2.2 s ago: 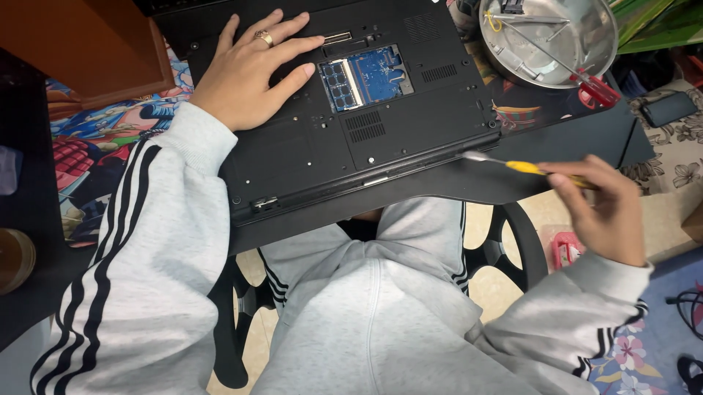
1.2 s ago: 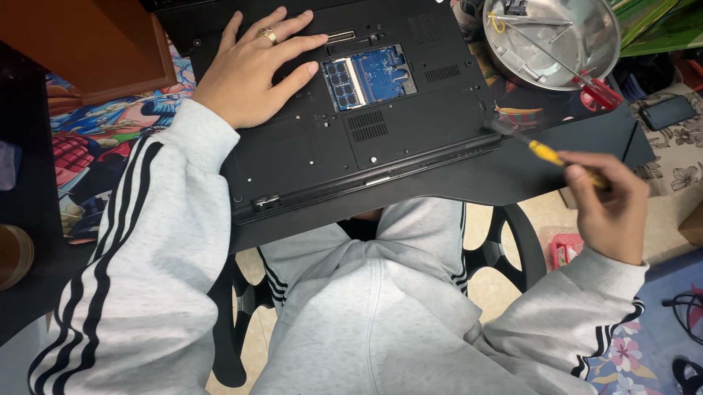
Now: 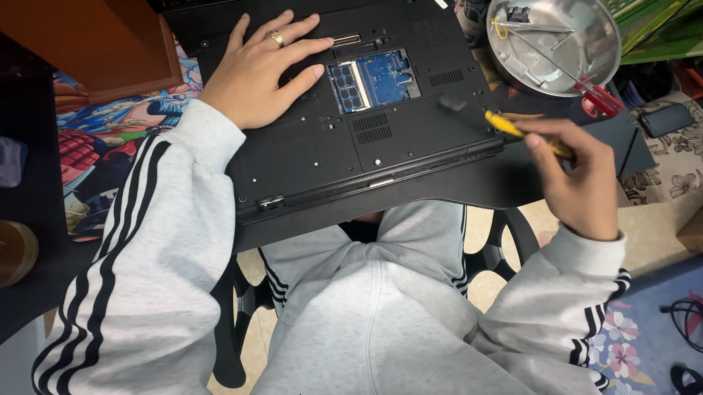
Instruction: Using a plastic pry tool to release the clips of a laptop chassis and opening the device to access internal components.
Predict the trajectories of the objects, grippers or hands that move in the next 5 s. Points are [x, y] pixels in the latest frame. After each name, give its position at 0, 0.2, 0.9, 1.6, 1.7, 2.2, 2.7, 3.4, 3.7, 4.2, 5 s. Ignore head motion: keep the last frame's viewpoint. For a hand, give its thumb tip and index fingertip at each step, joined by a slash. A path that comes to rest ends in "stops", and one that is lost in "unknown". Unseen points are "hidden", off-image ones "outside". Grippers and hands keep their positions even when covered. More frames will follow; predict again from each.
yellow-handled tool with a dark head: [503, 124] [490, 127] [450, 130] [441, 133] [438, 135] [419, 134] [416, 143] [427, 182] [448, 168] [456, 179] [460, 177]
right hand: [526, 135]/[518, 129] [516, 136]/[505, 128] [477, 140]/[466, 129] [470, 140]/[457, 130] [465, 142]/[452, 133] [447, 136]/[432, 128] [444, 143]/[428, 137] [454, 183]/[441, 178] [475, 174]/[462, 166] [483, 181]/[469, 175] [489, 178]/[477, 169]

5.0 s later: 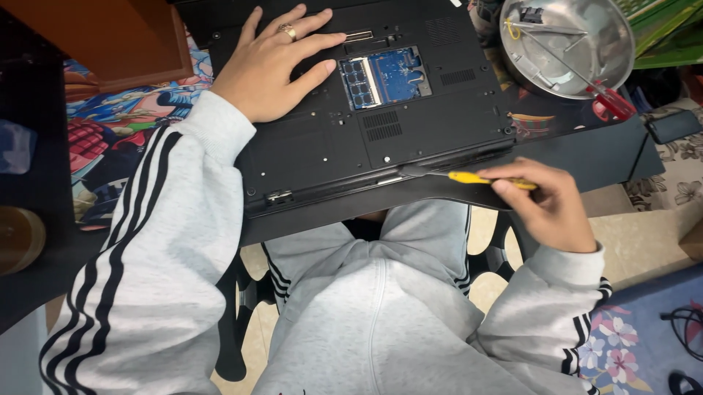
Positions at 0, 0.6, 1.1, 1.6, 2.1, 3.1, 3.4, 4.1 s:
yellow-handled tool with a dark head: [467, 177] [468, 155] [448, 149] [439, 148] [433, 138] [444, 174] [454, 183] [477, 173]
right hand: [497, 178]/[485, 169] [494, 164]/[482, 156] [476, 161]/[464, 151] [468, 156]/[456, 149] [461, 148]/[447, 140] [473, 179]/[460, 170] [481, 187]/[466, 178] [503, 178]/[492, 169]

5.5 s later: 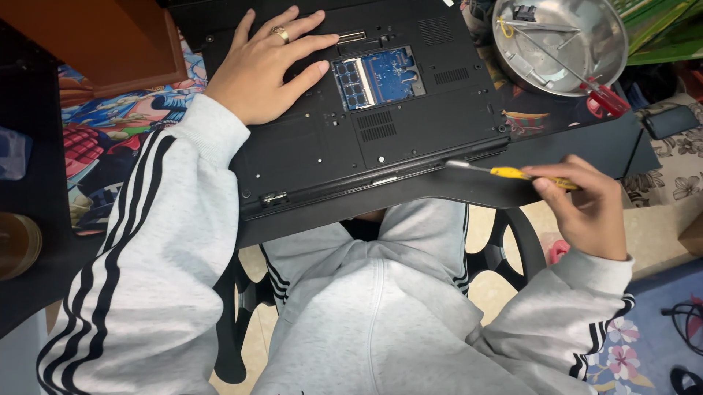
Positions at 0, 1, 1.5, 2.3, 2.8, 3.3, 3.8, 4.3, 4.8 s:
yellow-handled tool with a dark head: [510, 172] [533, 162] [538, 171] [543, 160] [524, 140] [528, 120] [552, 143] [548, 152] [546, 161]
right hand: [535, 177]/[526, 168] [557, 170]/[546, 160] [565, 176]/[555, 166] [568, 170]/[558, 162] [550, 151]/[539, 143] [551, 132]/[543, 123] [577, 154]/[568, 148] [573, 161]/[562, 154] [570, 171]/[560, 163]

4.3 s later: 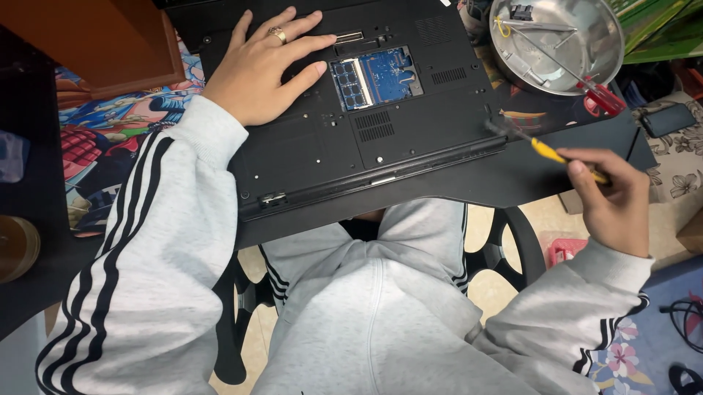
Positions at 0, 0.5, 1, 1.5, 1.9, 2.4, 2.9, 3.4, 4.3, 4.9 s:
yellow-handled tool with a dark head: [547, 151] [545, 161] [527, 170] [523, 154] [510, 152] [503, 144] [505, 135] [497, 138] [456, 172] [452, 166]
right hand: [572, 161]/[560, 154] [569, 170]/[559, 162] [552, 177]/[540, 169] [547, 164]/[537, 156] [536, 161]/[525, 150] [529, 152]/[518, 146] [529, 145]/[521, 137] [522, 149]/[513, 138] [484, 174]/[470, 170] [479, 173]/[466, 164]

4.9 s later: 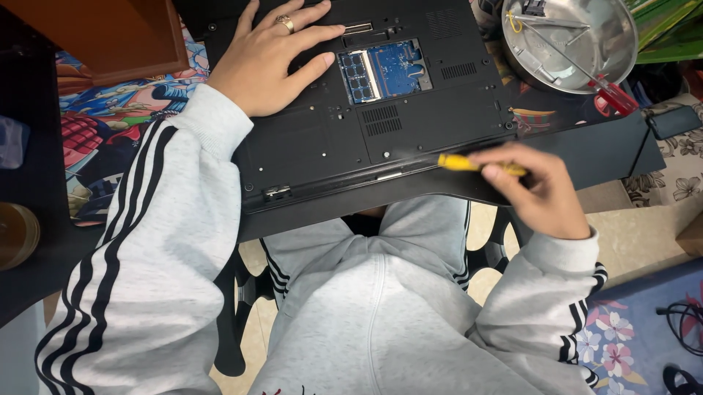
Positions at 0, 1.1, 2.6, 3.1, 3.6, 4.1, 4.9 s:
yellow-handled tool with a dark head: [458, 162] [432, 142] [450, 130] [439, 166] [448, 157] [461, 166] [459, 171]
right hand: [485, 170]/[472, 160] [461, 153]/[447, 142] [476, 145]/[466, 132] [467, 171]/[454, 163] [475, 166]/[462, 158] [488, 174]/[473, 164] [487, 176]/[472, 168]

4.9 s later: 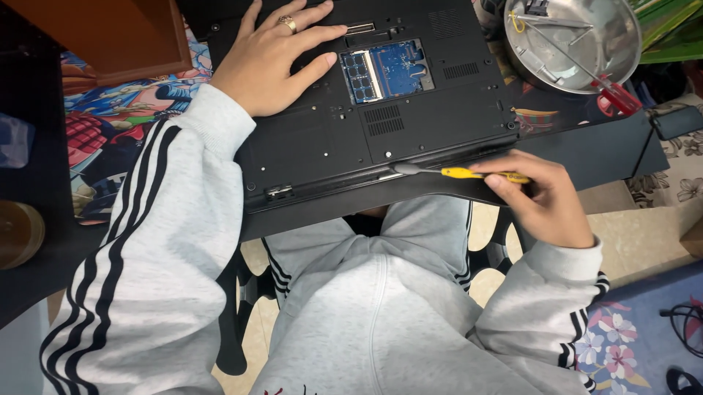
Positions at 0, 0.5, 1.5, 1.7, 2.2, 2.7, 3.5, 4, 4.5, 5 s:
yellow-handled tool with a dark head: [460, 172] [412, 172] [339, 200] [321, 210] [353, 195] [380, 186] [418, 182] [441, 185] [475, 169] [509, 166]
right hand: [489, 177]/[474, 169] [439, 180]/[425, 170] [369, 205]/[355, 197] [350, 217]/[335, 207] [384, 201]/[371, 193] [410, 193]/[398, 185] [447, 188]/[434, 180] [470, 190]/[458, 180] [502, 177]/[489, 168] [533, 173]/[524, 165]

